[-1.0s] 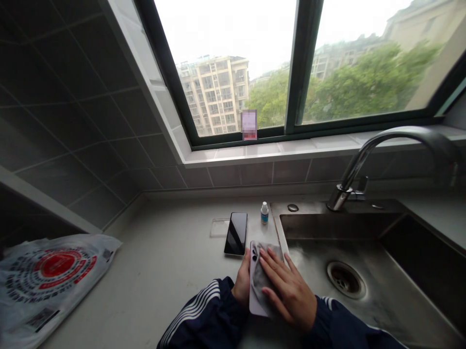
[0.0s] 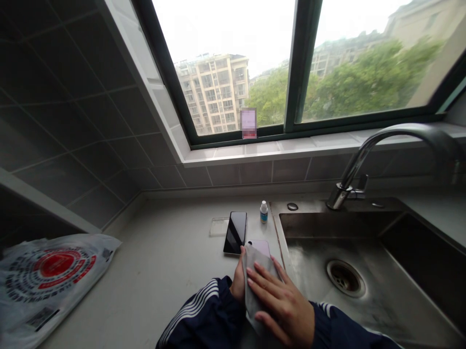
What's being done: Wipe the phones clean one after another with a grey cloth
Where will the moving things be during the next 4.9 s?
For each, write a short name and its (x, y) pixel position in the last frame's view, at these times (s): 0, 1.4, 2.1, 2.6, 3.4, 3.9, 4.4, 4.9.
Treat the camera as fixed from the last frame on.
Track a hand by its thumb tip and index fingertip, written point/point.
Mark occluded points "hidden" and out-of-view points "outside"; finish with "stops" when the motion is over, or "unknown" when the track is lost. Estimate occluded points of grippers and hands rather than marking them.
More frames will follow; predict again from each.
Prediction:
lavender smartphone: (258, 271) (253, 266) (254, 266) (256, 272) (268, 297) (260, 277) stops
grey cloth: (258, 286) (253, 285) (255, 287) (262, 275) (270, 274) (266, 270) (262, 276) (263, 277)
left hand: (246, 246)/(274, 259) (240, 244)/(266, 252) (239, 246)/(266, 255) (246, 247)/(269, 248) (260, 254)/(287, 261) (247, 246)/(268, 246) (249, 247)/(272, 254) (249, 247)/(274, 256)
right hand: (259, 312)/(247, 282) (258, 310)/(249, 298) (257, 310)/(249, 299) (264, 290)/(255, 264) (276, 273)/(267, 251) (271, 277)/(261, 255) (263, 293)/(255, 264) (262, 296)/(253, 268)

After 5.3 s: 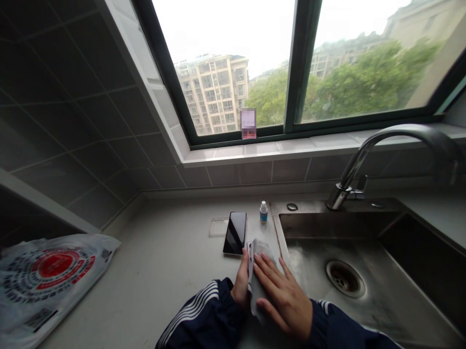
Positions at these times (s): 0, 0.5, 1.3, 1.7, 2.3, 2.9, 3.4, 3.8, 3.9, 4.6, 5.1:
lavender smartphone: (260, 278) (265, 284) (259, 274) (257, 269) (261, 279) (261, 278) (266, 286) (256, 270) stops
grey cloth: (262, 277) (266, 266) (259, 281) (256, 285) (262, 278) (262, 277) (267, 270) (256, 283) (256, 284) (253, 287) (254, 287)
right hand: (260, 299)/(253, 267) (262, 291)/(259, 258) (257, 311)/(248, 276) (259, 311)/(246, 285) (261, 296)/(254, 267) (262, 295)/(254, 267) (259, 297)/(256, 261) (257, 315)/(247, 281) (258, 316)/(246, 283) (259, 312)/(245, 293) (259, 311)/(245, 290)

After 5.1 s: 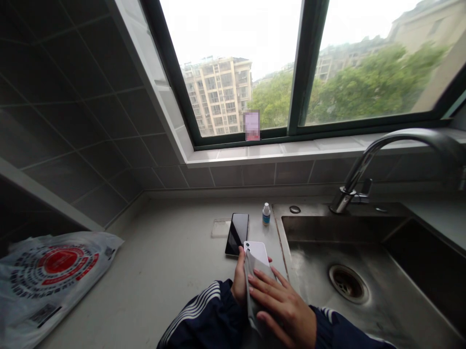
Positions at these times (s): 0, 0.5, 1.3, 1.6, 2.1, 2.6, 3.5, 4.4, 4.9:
lavender smartphone: (257, 270) (257, 271) (258, 271) (257, 271) (258, 272) (265, 283) (270, 294) (262, 282) (269, 294)
grey cloth: (257, 289) (258, 287) (258, 285) (258, 285) (258, 286) (266, 278) (268, 268) stops
right hand: (262, 313)/(248, 291) (262, 311)/(249, 289) (263, 311)/(249, 287) (263, 310)/(249, 287) (263, 308)/(249, 285) (267, 292)/(257, 267) (267, 291)/(262, 259) stops

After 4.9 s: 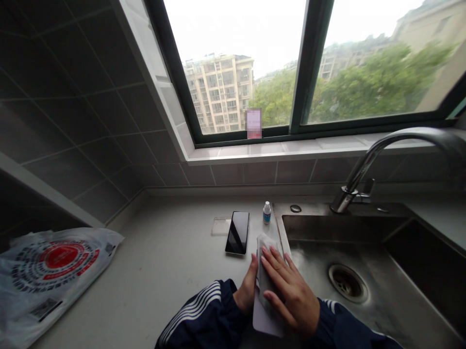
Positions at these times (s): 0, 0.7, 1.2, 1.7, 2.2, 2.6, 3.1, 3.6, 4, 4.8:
lavender smartphone: (269, 292) (262, 281) (265, 294) (265, 293) (263, 281) (262, 279) (260, 274) (259, 270) (257, 267) (225, 232)
grey cloth: (269, 269) (268, 272) (273, 279) (275, 276) (271, 277) (272, 280) (260, 279) (257, 285) (256, 290) (263, 302)
left hand: (257, 254)/(277, 250) (249, 247)/(275, 251) (255, 251)/(279, 253) (254, 251)/(284, 259) (251, 248)/(276, 252) (249, 248)/(272, 252) (247, 245)/(272, 255) (242, 244)/(272, 261) (238, 244)/(269, 257) (228, 224)/(228, 229)
right hand: (267, 291)/(263, 259) (267, 289)/(260, 262) (279, 276)/(269, 253) (280, 272)/(271, 252) (276, 277)/(270, 254) (277, 275)/(269, 258) (263, 305)/(252, 277) (257, 320)/(247, 289) (264, 313)/(253, 307) (274, 294)/(264, 293)

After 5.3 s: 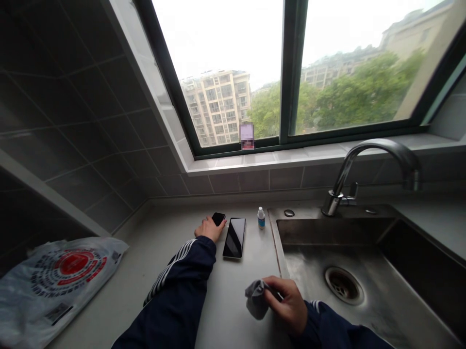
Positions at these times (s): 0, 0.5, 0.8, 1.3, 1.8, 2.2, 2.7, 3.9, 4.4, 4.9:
large black smartphone: (234, 238) (234, 238) (234, 238) (234, 238) (236, 237) (236, 237) (240, 237) (253, 267) (257, 270) (254, 267)
grey cloth: (256, 298) (256, 298) (255, 298) (255, 296) (255, 296) (257, 294) (261, 287) (261, 259) (261, 268) (254, 274)
left hand: (225, 219)/(212, 221) (228, 222)/(211, 221) (225, 220)/(211, 220) (234, 231)/(224, 221) (247, 242)/(234, 224) (246, 242)/(232, 219) (244, 230)/(236, 223) (242, 244)/(263, 246) (245, 247)/(266, 246) (243, 243)/(267, 246)
right hand: (262, 289)/(253, 290) (260, 289)/(253, 290) (259, 289)/(252, 290) (259, 290)/(252, 291) (259, 289)/(251, 291) (260, 285)/(253, 287) (266, 272)/(262, 279) (269, 275)/(259, 256) (262, 287)/(255, 261) (252, 309)/(246, 272)

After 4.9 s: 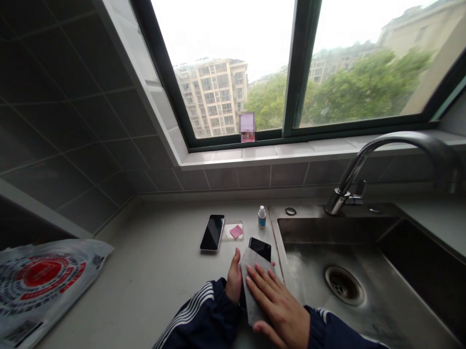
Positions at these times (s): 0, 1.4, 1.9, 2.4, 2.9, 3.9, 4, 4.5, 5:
large black smartphone: (256, 274) (260, 279) (260, 279) (261, 288) (260, 290) (260, 288) (261, 286) (261, 287) (260, 295)
grey cloth: (256, 282) (260, 277) (260, 277) (268, 272) (269, 269) (267, 273) (263, 275) (264, 279) (270, 274)
left hand: (244, 247)/(270, 250) (249, 251)/(276, 254) (250, 250)/(275, 254) (248, 252)/(272, 250) (250, 255)/(272, 250) (248, 253)/(271, 250) (246, 252)/(271, 252) (247, 254)/(273, 254) (248, 257)/(274, 253)
right hand: (254, 322)/(247, 279) (258, 312)/(249, 278) (258, 311)/(249, 277) (263, 295)/(258, 263) (267, 283)/(265, 253) (262, 297)/(258, 263) (259, 308)/(252, 271) (260, 304)/(252, 272) (267, 284)/(263, 255)

